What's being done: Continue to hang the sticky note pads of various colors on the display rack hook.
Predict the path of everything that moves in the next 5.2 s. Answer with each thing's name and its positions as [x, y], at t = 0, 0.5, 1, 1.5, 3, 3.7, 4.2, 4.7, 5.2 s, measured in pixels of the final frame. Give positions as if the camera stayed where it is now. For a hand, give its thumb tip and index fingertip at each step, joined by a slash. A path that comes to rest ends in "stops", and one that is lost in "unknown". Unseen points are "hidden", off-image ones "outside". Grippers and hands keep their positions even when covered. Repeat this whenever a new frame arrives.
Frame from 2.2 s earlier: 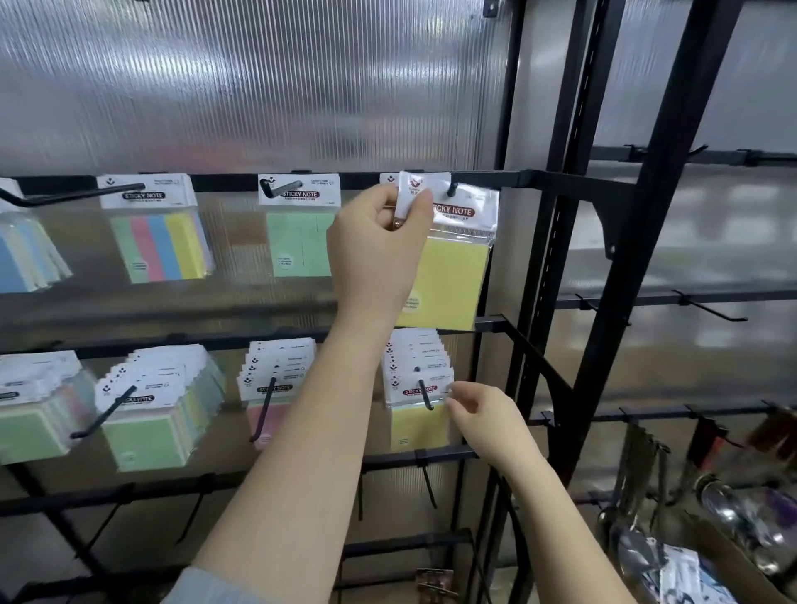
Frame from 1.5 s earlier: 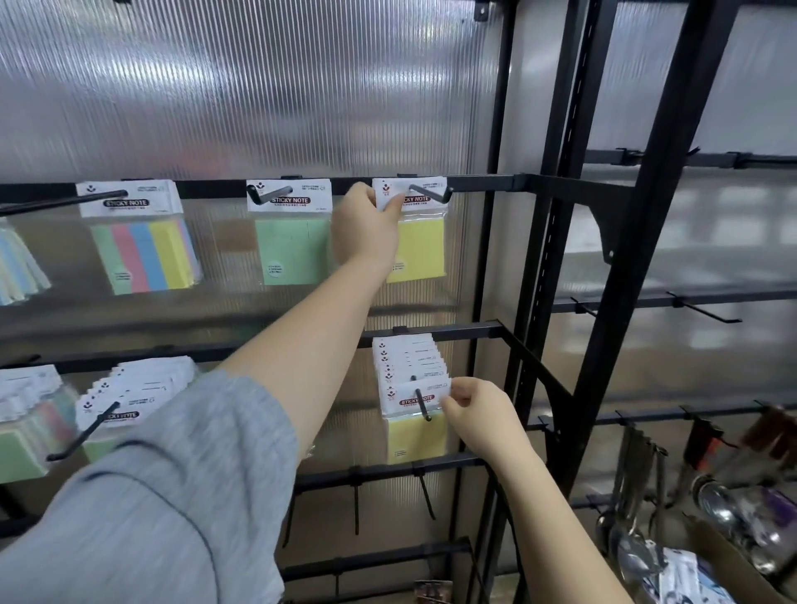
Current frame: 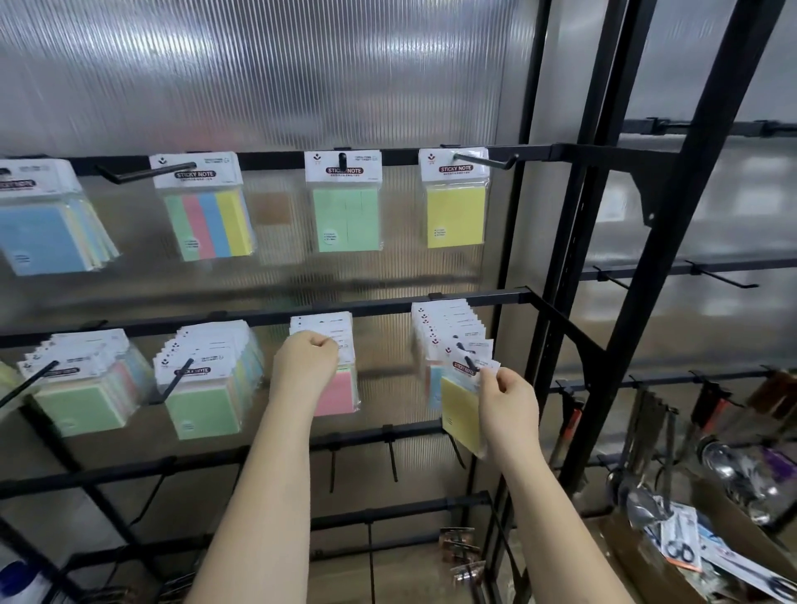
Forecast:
yellow sticky note pack: [464, 402] [460, 407] [470, 394] [474, 377] [507, 214] [458, 205] [460, 199] [477, 202] [477, 202]
pink sticky note pack: [334, 380] [320, 385] [331, 391] [308, 434] [322, 365] [315, 332] [285, 331] [161, 357] outside
left hand: [321, 346]/[332, 352] [294, 379]/[314, 378] [314, 370]/[325, 387] [294, 374]/[302, 392] [289, 298]/[295, 338] [275, 266]/[289, 292] [241, 268]/[262, 291] [107, 288]/[137, 318] outside
right hand: [488, 367]/[483, 397] [503, 360]/[486, 390] [517, 347]/[492, 372] [520, 330]/[493, 355] [544, 142]/[533, 177] [489, 162]/[477, 171] [473, 200]/[494, 186] [345, 306]/[355, 288] [201, 373]/[209, 350]

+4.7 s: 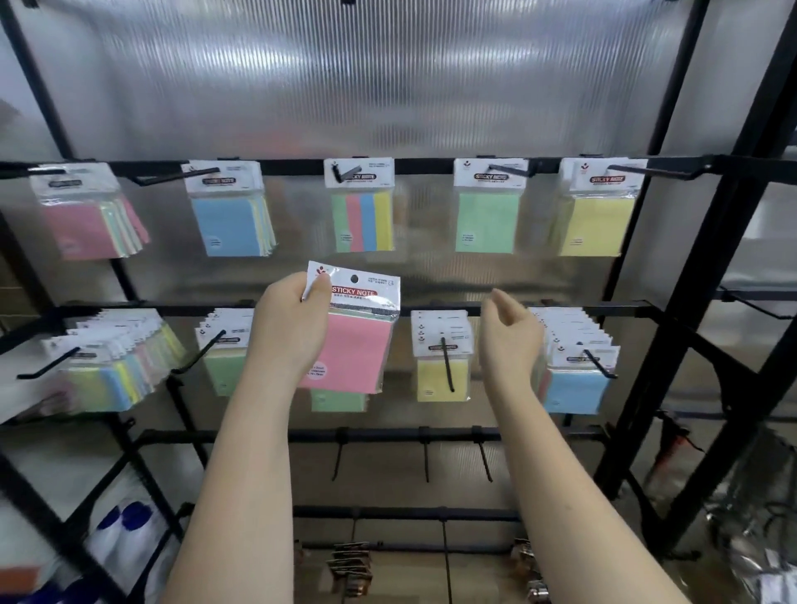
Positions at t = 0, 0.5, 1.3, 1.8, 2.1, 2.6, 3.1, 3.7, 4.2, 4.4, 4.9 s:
pink sticky note pack: [351, 333] [223, 342] outside outside outside [85, 216] stops
green sticky note pack: [225, 364] [225, 364] [225, 364] [225, 364] [225, 364] [225, 364] [225, 364] [230, 366] [206, 395] [194, 409] [166, 428]
multicolor striped sticky note pack: [100, 380] [100, 380] [100, 380] [100, 380] [100, 380] [100, 380] [100, 380] [100, 380] [102, 380] [109, 381] [109, 395]
left hand: [316, 270]/[325, 298] [154, 286]/[183, 315] outside outside outside [34, 182]/[28, 186] [19, 210]/[22, 211] [23, 334]/[40, 328] [56, 360]/[62, 356] [58, 374]/[57, 364] [57, 373]/[70, 381]
right hand: [491, 303]/[495, 287] [364, 351]/[365, 333] [194, 324]/[198, 318] [173, 335]/[179, 329] [163, 344]/[171, 340] [168, 338]/[178, 331] [203, 330]/[218, 319] [233, 359]/[247, 358] [211, 365]/[208, 389] [206, 368]/[193, 387] [181, 384]/[165, 413]

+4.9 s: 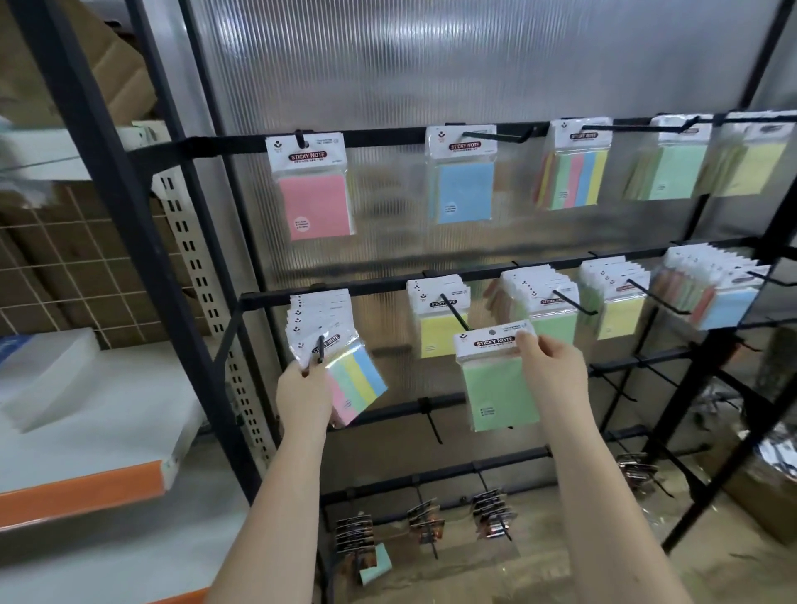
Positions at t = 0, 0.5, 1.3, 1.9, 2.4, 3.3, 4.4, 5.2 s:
green sticky note pack: [501, 380] [532, 417] outside outside outside [664, 165] [687, 161] [687, 161]
multicolor striped sticky note pack: [347, 377] [339, 391] [654, 347] [650, 294] [618, 254] [660, 208] [679, 168] [587, 167]
left hand: [317, 359]/[326, 366] [299, 345]/[312, 361] [622, 300]/[636, 328] [630, 256]/[629, 276] [606, 220]/[608, 234] [666, 163]/[620, 199] [682, 112]/[647, 159] [585, 129]/[564, 140]
right hand: [524, 335]/[529, 360] [573, 365]/[583, 411] outside outside outside [700, 124]/[704, 127] [663, 273]/[662, 273] [661, 277]/[665, 280]

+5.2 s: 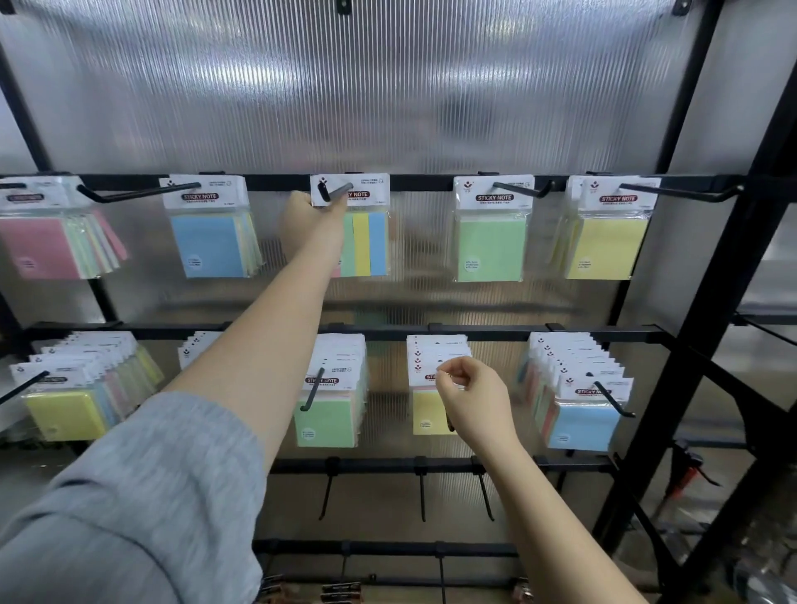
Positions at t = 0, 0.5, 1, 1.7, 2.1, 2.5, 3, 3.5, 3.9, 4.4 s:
yellow sticky note pack: [430, 401] [430, 401] [430, 401] [444, 441] [468, 473] [499, 454] [566, 434] [764, 320] [726, 257] [667, 251]
green sticky note pack: [326, 411] [326, 411] [326, 411] [325, 409] [336, 419] [326, 447] [370, 451] [489, 374] [533, 319] [521, 297]
left hand: [344, 185]/[326, 197] [316, 244]/[300, 252] [283, 368]/[285, 372] [296, 401]/[287, 383] [311, 398]/[316, 407] [282, 405]/[302, 419] [326, 383]/[348, 406] [447, 309]/[458, 333] [490, 255]/[507, 288] [483, 232]/[478, 272]
right hand: [442, 372]/[434, 378] [466, 378]/[468, 360] [472, 392]/[463, 382] [470, 391]/[455, 419] [479, 401]/[490, 436] [516, 378]/[505, 414] [611, 366]/[607, 421] outside [773, 169]/[779, 218] [711, 178]/[715, 221]

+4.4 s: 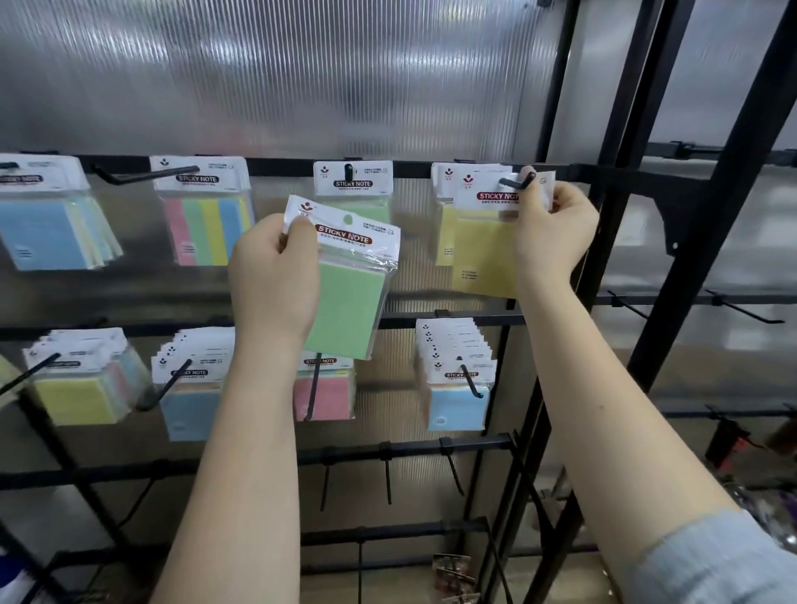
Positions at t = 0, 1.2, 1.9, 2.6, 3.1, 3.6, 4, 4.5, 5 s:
yellow sticky note pack: [492, 237] [472, 218] stops
green sticky note pack: [342, 284] [349, 241] [350, 232] [354, 227] [358, 219] stops
blue sticky note pack: [458, 397] [458, 397] [458, 397] [458, 397] [458, 397] [458, 397] [452, 397] [472, 425] [493, 421]
left hand: [294, 217]/[297, 259] [319, 181]/[304, 237] [318, 161]/[290, 222] [339, 173]/[327, 210] [340, 172]/[315, 186] [307, 293]/[309, 303] [291, 373]/[297, 377] [291, 380]/[289, 371] [310, 366]/[304, 381]
right hand: [529, 165]/[529, 207] [451, 332]/[438, 330] [441, 349]/[429, 354] [441, 347]/[430, 354] [459, 342]/[449, 345] [499, 346]/[498, 333] [476, 375]/[479, 374] [498, 386]/[497, 412] [514, 349]/[525, 387]

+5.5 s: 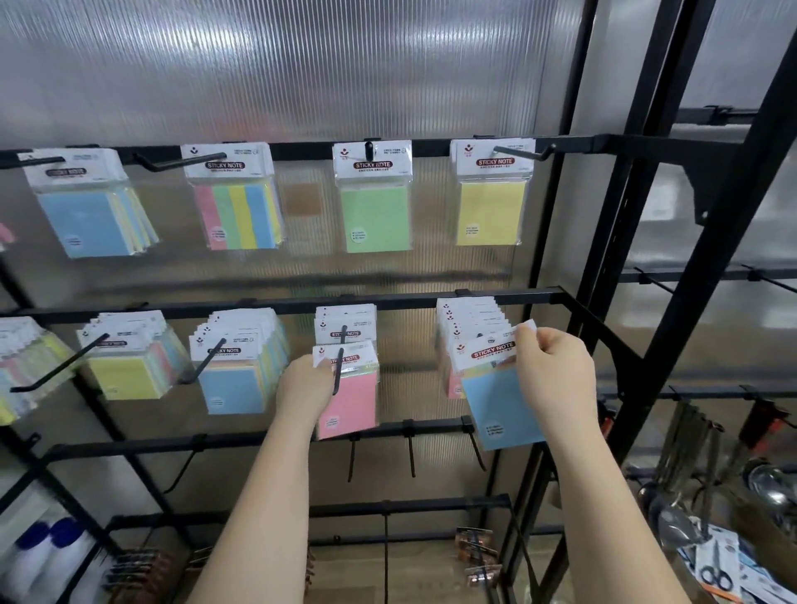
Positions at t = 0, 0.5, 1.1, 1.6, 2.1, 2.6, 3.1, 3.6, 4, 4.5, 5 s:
blue sticky note pack: [502, 390] [500, 400] [528, 318] [486, 293] [278, 308] outside outside outside outside outside outside
pink sticky note pack: [346, 391] [315, 440] [323, 360] [280, 344] [112, 362] outside outside outside outside outside outside
left hand: [320, 357]/[331, 373] [311, 368]/[313, 382] [288, 297]/[296, 318] [229, 277]/[248, 300] [93, 296]/[119, 327] outside outside outside outside outside outside
right hand: [528, 321]/[534, 361] [528, 320]/[534, 365] [560, 252]/[539, 296] [521, 222]/[509, 276] [406, 233]/[406, 296] [120, 255]/[134, 315] outside outside outside [55, 153]/[61, 187] [77, 167]/[116, 147]

